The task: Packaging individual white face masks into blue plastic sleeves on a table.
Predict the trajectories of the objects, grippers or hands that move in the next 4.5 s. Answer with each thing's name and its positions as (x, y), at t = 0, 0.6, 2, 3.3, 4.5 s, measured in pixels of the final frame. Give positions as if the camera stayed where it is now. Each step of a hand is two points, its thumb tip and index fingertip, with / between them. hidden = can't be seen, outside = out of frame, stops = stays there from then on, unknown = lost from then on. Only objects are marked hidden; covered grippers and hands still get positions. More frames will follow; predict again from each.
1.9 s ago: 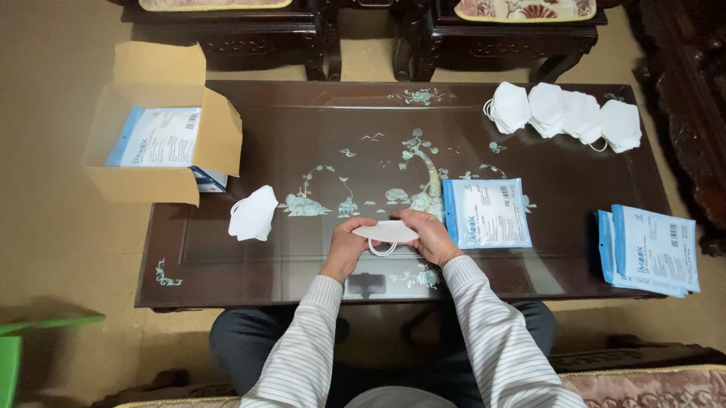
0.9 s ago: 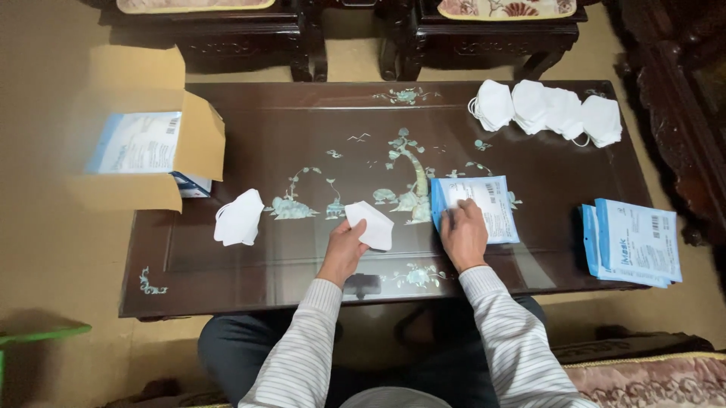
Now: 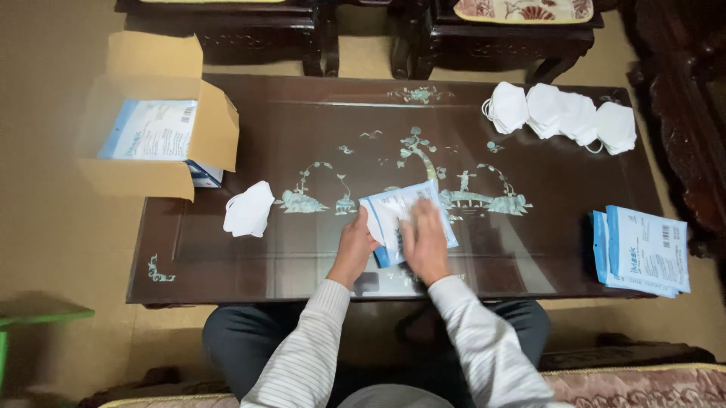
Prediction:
blue plastic mask sleeve: (408, 222) (408, 221) (435, 216) (495, 211) (496, 212)
white face mask: (250, 210) (250, 210) (250, 210) (271, 196) (381, 204)
left hand: (366, 203)/(382, 210) (412, 213)/(394, 217) (362, 217)/(360, 216) (269, 206)/(263, 208) (380, 220)/(377, 219)
right hand: (401, 222)/(411, 207) (405, 227)/(417, 200) (424, 220)/(435, 197) (480, 214)/(501, 192) (387, 217)/(388, 223)

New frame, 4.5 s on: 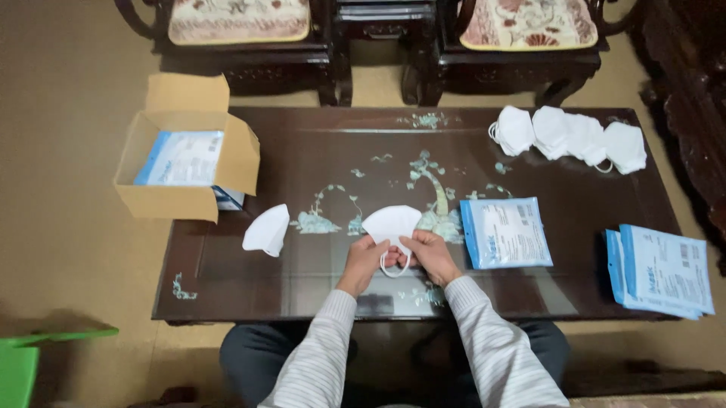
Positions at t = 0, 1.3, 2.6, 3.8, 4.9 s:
blue plastic mask sleeve: (506, 232) (505, 233) (419, 244) (418, 243) (490, 224)
white face mask: (392, 226) (391, 244) (391, 251) hidden hidden
left hand: (392, 241)/(389, 240) (388, 238)/(385, 236) (387, 223)/(404, 235) (414, 238)/(408, 241) (357, 236)/(359, 235)
right hand: (399, 238)/(399, 243) (467, 233)/(489, 219) (421, 241)/(429, 218) (413, 249)/(417, 223) (497, 225)/(507, 237)

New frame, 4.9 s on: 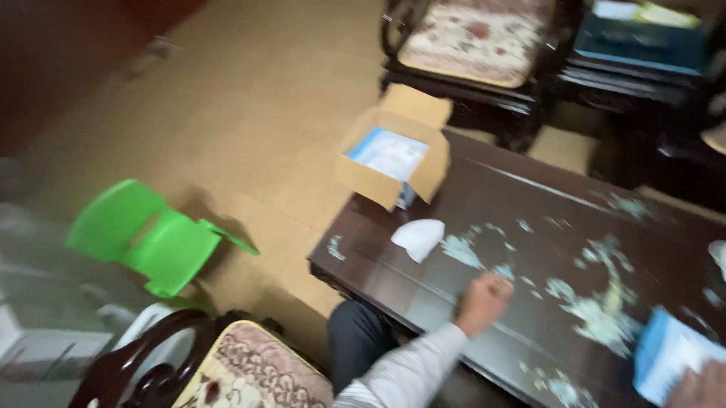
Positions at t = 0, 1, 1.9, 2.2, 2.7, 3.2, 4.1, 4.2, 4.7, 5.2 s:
blue plastic mask sleeve: (681, 360) (707, 378) (709, 383) (709, 383) (709, 383) (707, 381) (596, 330) (584, 329) (569, 323) (569, 320)
white face mask: (419, 238) (473, 257) (544, 298) (545, 296) (530, 311) (536, 309) (539, 315) (532, 310) hidden hidden
left hand: (505, 287)/(506, 287) (457, 258)/(452, 251) (533, 305)/(526, 304) (530, 308)/(529, 305) (505, 269)/(531, 288) (536, 299)/(528, 298) (538, 303)/(532, 302) (529, 300)/(524, 298) (549, 281)/(559, 303) (590, 315)/(571, 315)
right hand: (689, 368)/(698, 389) (675, 363)/(719, 358) (543, 309)/(543, 314) (543, 313)/(541, 311) (543, 312)/(550, 309) (655, 351)/(684, 354) (567, 330)/(571, 333) (555, 328)/(559, 328) (572, 325)/(596, 307) (567, 327)/(591, 307)

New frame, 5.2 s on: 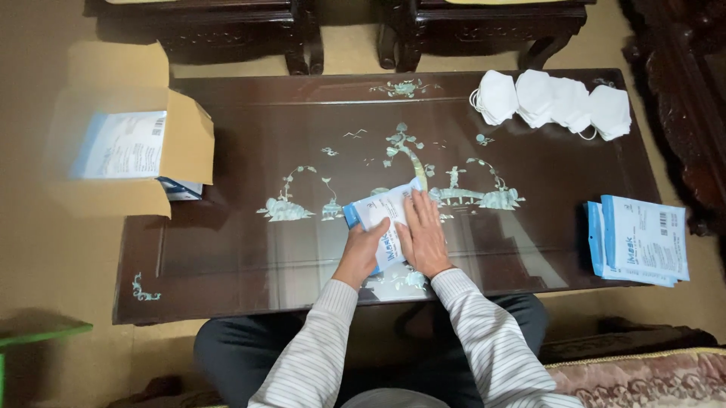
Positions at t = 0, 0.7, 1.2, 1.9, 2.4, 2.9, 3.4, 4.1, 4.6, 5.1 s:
blue plastic mask sleeve: (389, 224) (392, 222) (277, 155) (131, 140) (117, 141) stops
stack of white face masks: (496, 97) (496, 97) (496, 97) (496, 97) (496, 97) (495, 92) (453, 126) (414, 173) (327, 202) (227, 208)
left hand: (400, 211)/(393, 214) (375, 222)/(354, 214) (241, 166)/(238, 178) (138, 148)/(122, 109) (142, 162)/(138, 132) (319, 224)/(305, 207) (319, 222)/(305, 206) (331, 224)/(307, 206) (327, 217)/(314, 212) (227, 223)/(203, 220)
right hand: (397, 224)/(405, 197) (392, 224)/(397, 199) (426, 224)/(443, 201) (423, 222)/(440, 200) (419, 226)/(436, 206) (503, 114)/(509, 103) (456, 130)/(465, 140) (418, 177)/(420, 166) (346, 221)/(361, 209) (426, 229)/(444, 210)

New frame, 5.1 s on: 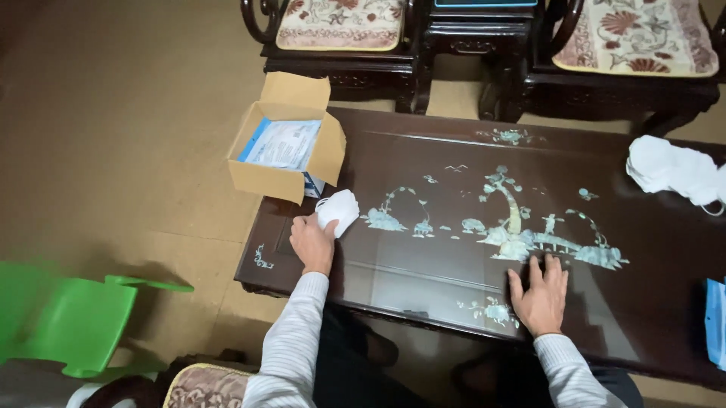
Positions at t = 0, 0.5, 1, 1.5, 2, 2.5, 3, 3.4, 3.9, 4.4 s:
white face mask: hidden (423, 237) (466, 248) (465, 242) (461, 270) (447, 258) (457, 260) (453, 260) (456, 264) (465, 266)
blue plastic mask sleeve: outside outside outside outside outside outside outside outside (584, 255) (567, 257)
left hand: (335, 224)/(317, 217) (411, 243)/(400, 235) (455, 242)/(447, 238) (459, 252)/(450, 253) (454, 256)/(454, 251) (452, 252)/(441, 252) (458, 256)/(454, 252) (454, 250)/(447, 252) (457, 251)/(455, 253) (467, 255)/(463, 257)
right hand: (511, 271)/(533, 258) (511, 255)/(511, 245) (478, 261)/(477, 258) (467, 257)/(466, 260) (473, 264)/(472, 257) (593, 272)/(604, 264) outside outside (553, 262)/(564, 258) (536, 270)/(539, 269)

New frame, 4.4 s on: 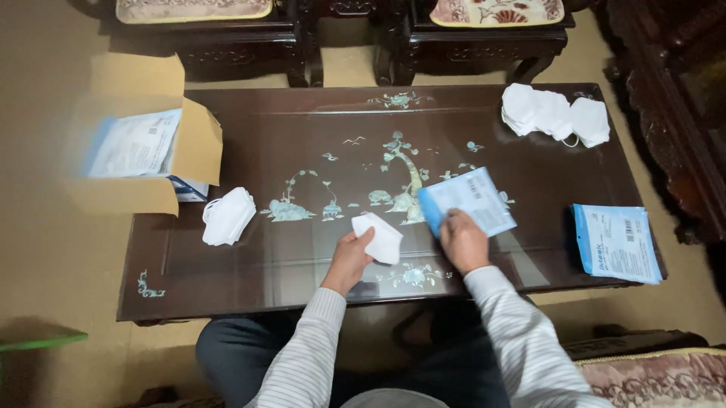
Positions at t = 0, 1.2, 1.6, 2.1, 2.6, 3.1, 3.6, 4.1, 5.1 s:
blue plastic mask sleeve: (466, 205) (390, 235) (388, 234) (389, 235) (413, 225) (473, 209) stops
white face mask: hidden hidden hidden hidden hidden hidden (229, 211) (359, 219) (369, 218)
left hand: (377, 226)/(375, 228) (390, 229)/(382, 227) (383, 230)/(374, 229) (375, 232)/(367, 230) (353, 230)/(345, 225) (250, 213)/(244, 216) (229, 229)/(210, 225) (346, 222)/(339, 221) (363, 229)/(354, 222)
right hand: (443, 223)/(446, 222) (393, 231)/(400, 210) (389, 233)/(396, 211) (381, 237)/(389, 216) (399, 226)/(409, 206) (459, 209)/(469, 194) (456, 210)/(470, 198) (384, 207)/(383, 203) (382, 214)/(376, 215)

